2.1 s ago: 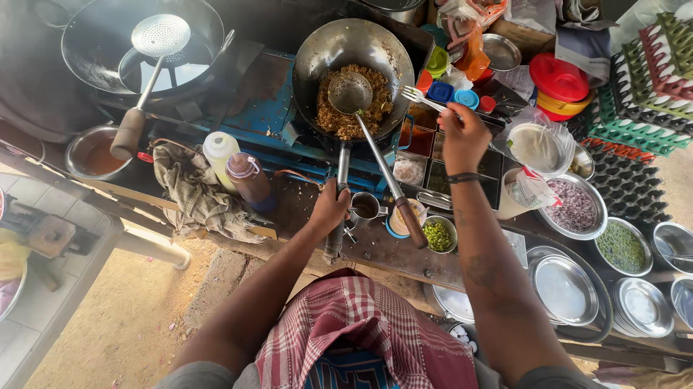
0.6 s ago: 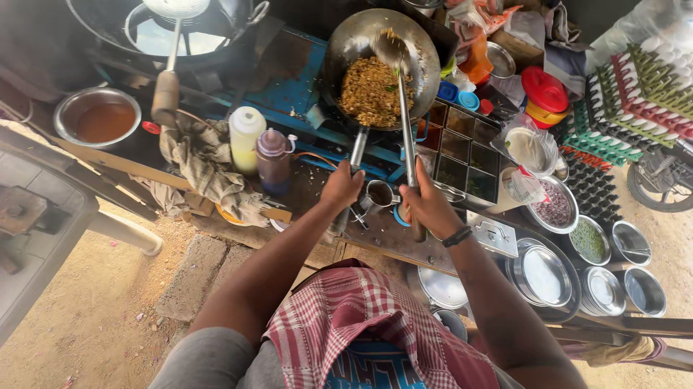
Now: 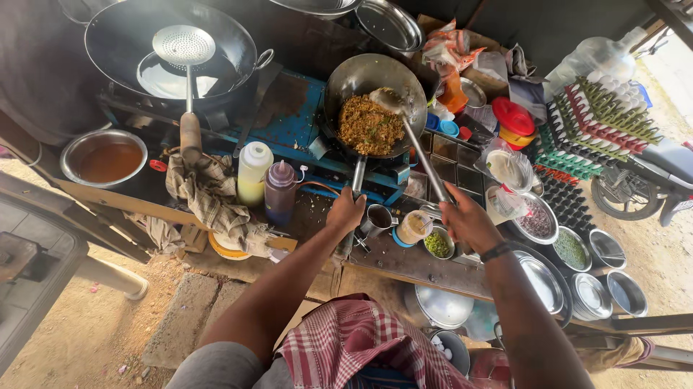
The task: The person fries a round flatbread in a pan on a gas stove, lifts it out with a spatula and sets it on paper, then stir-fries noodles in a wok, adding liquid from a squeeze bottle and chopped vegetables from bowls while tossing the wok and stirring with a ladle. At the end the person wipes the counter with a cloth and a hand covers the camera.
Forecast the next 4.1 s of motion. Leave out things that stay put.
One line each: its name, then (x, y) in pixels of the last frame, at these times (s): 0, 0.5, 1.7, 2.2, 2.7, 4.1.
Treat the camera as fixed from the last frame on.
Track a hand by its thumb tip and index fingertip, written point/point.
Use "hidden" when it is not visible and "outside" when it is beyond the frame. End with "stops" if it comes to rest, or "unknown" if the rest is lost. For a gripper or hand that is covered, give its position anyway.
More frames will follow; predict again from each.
long steel ladle with wooden grip: (417, 146) (386, 173) (383, 136) (436, 159) (373, 171) (430, 163)
stir-fried noodles: (370, 124) (367, 99) (368, 111) (368, 120) (367, 111) (369, 122)
right hand: (438, 213)/(444, 189) (388, 212)/(406, 184) (389, 195)/(398, 173) (463, 229)/(468, 197) (384, 223)/(398, 197) (454, 234)/(457, 198)

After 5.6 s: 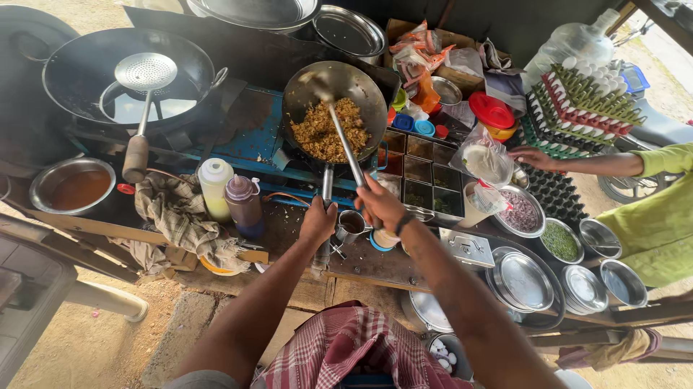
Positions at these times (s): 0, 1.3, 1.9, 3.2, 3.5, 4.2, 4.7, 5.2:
steel wok with long handle: (335, 112) (333, 112) (335, 113) (334, 124) (329, 156) (349, 109) (335, 121) (334, 116)
long steel ladle with wooden grip: (342, 138) (391, 171) (345, 149) (361, 144) (381, 174) (366, 168) (355, 171) (369, 153)
stir-fried noodles: (330, 131) (328, 131) (335, 115) (329, 129) (328, 160) (331, 105) (326, 136) (330, 130)
left hand: (338, 200)/(328, 207) (336, 200)/(330, 196) (334, 178)/(350, 183) (335, 187)/(339, 186) (328, 211)/(328, 213) (344, 203)/(340, 200) (326, 191)/(330, 198) (314, 214)/(319, 225)
right hand: (363, 191)/(365, 171) (424, 238)/(422, 197) (368, 206)/(370, 181) (382, 227)/(384, 200) (401, 256)/(411, 225) (383, 215)/(372, 204) (377, 240)/(385, 209) (388, 222)/(395, 196)

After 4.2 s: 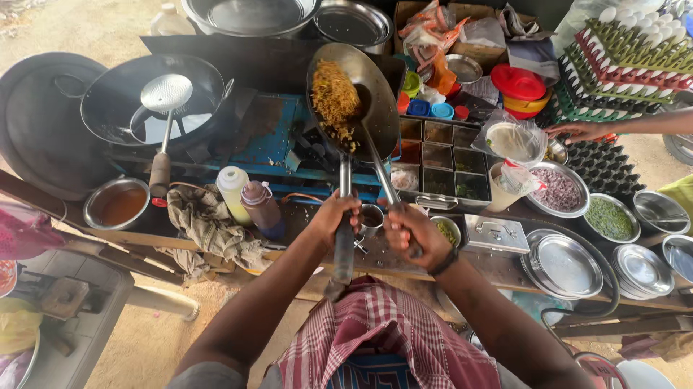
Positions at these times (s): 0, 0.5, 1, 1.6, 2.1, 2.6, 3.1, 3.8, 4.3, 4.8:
steel wok with long handle: (352, 103) (342, 116) (340, 111) stops
long steel ladle with wooden grip: (375, 160) (368, 164) (380, 144) (390, 148) (399, 147) (371, 162) (401, 150) (364, 141) (397, 135) (372, 148)
stir-fried noodles: (335, 100) (335, 132) (338, 126) (339, 128) (338, 125) (331, 97) (333, 122) (335, 112) (345, 125) (328, 98)
left hand: (357, 198)/(353, 195) (341, 187)/(345, 194) (333, 210)/(340, 221) (347, 186)/(347, 192) (353, 193)/(349, 193) (353, 192)/(351, 193) stops
right hand: (396, 207)/(385, 197) (396, 231)/(402, 200) (406, 213)/(412, 186) (415, 212)/(419, 184) (428, 213)/(431, 187) (378, 215)/(390, 185) (441, 202)/(435, 171) (375, 198)/(385, 170) (435, 191)/(436, 165) (384, 205)/(396, 176)

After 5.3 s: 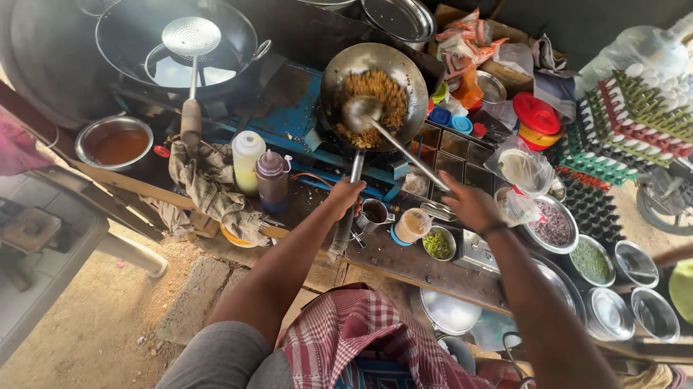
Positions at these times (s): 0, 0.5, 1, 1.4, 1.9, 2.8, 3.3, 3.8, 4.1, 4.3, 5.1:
steel wok with long handle: (374, 97) (375, 98) (370, 134) (380, 118) (384, 118) (372, 100) stops
long steel ladle with wooden grip: (403, 149) (388, 172) (427, 185) (441, 136) (399, 158) (386, 190) (387, 187) (411, 169) (392, 149) (377, 172) (419, 158)
stir-fried noodles: (374, 104) (371, 86) (367, 141) (388, 86) (379, 115) (366, 111) (363, 108) (361, 111) (367, 89) (375, 108) (367, 115)
left hand: (368, 179)/(364, 182) (369, 178)/(365, 183) (365, 203)/(366, 207) (374, 176)/(373, 178) (372, 193)/(370, 193) (363, 187)/(358, 190) (364, 186)/(359, 188) stops
right hand: (431, 200)/(430, 167) (385, 219)/(402, 193) (469, 253)/(461, 227) (455, 221)/(460, 192) (404, 212)/(400, 205) (395, 256)/(408, 232) (394, 254)/(406, 231) (415, 252)/(426, 221) (390, 213)/(406, 187) (384, 226)/(400, 197) (425, 228)/(433, 206)

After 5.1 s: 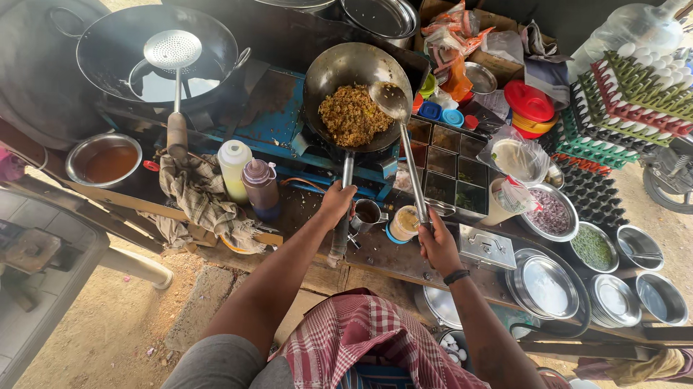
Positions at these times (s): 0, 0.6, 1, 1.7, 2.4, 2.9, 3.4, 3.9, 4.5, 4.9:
steel wok with long handle: (357, 97) (357, 97) (357, 98) (360, 101) (370, 123) (375, 123) (360, 104) (361, 98) (369, 111) (433, 116)
long steel ladle with wooden grip: (409, 155) (397, 164) (399, 162) (394, 175) (450, 141) (398, 174) (384, 153) (389, 148) (482, 156) (557, 190)
stir-fried noodles: (353, 115) (353, 114) (352, 115) (354, 116) (362, 105) (360, 130) (351, 121) (354, 115) (441, 97) (542, 145)
left hand: (357, 183)/(354, 188) (356, 185)/(353, 187) (355, 185)/(352, 188) (358, 173)/(358, 186) (362, 181)/(353, 188) (364, 193)/(359, 195) (356, 182)/(351, 184) (354, 186)/(349, 188) (379, 199)/(373, 198) (392, 216)/(390, 209)
right hand: (419, 225)/(427, 202) (403, 227)/(402, 212) (402, 226)/(395, 223) (398, 236)/(397, 230) (455, 230)/(455, 222) (422, 197)/(400, 198) (415, 173)/(393, 174) (420, 172)/(397, 171) (525, 197)/(494, 186) (571, 229)/(550, 220)

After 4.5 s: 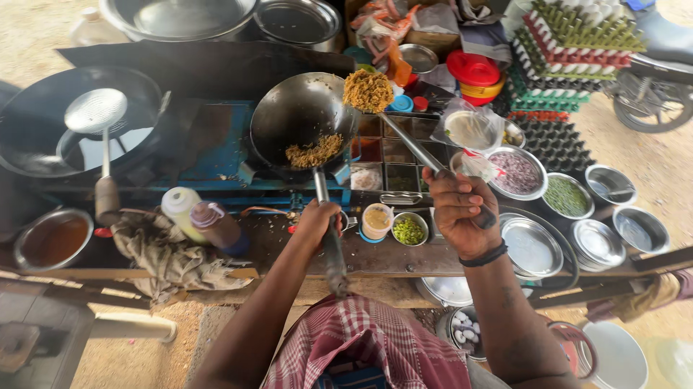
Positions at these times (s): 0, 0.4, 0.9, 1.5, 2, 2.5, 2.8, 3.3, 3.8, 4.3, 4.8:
steel wok with long handle: (305, 122) (367, 112) (301, 125) (295, 143) (295, 125) (419, 89) (473, 73) (491, 65) (495, 63) (478, 79) (314, 128)
long steel ladle with wooden grip: (412, 145) (505, 155) (484, 170) (358, 165) (403, 137) (471, 154) (492, 141) (502, 141) (501, 144) (521, 170) (449, 180)
stir-fried noodles: (367, 92) (483, 112) (471, 134) stops
left hand: (339, 206)/(334, 206) (352, 222)/(350, 214) (313, 224)/(311, 216) (298, 216)/(305, 223) (303, 223)/(301, 227) (377, 198)/(374, 191) (429, 164)/(422, 157) (440, 151)/(433, 142) (440, 150)/(436, 140) (408, 168)/(405, 159) (294, 234)/(307, 226)
right hand: (463, 175)/(431, 171) (527, 190)/(505, 186) (486, 224)/(499, 205) (400, 223)/(395, 199) (433, 232)/(433, 198) (495, 237)/(497, 212) (494, 199)/(499, 175) (503, 190)/(518, 164) (502, 199)/(518, 173) (503, 228)/(519, 210) (452, 266)/(463, 241)

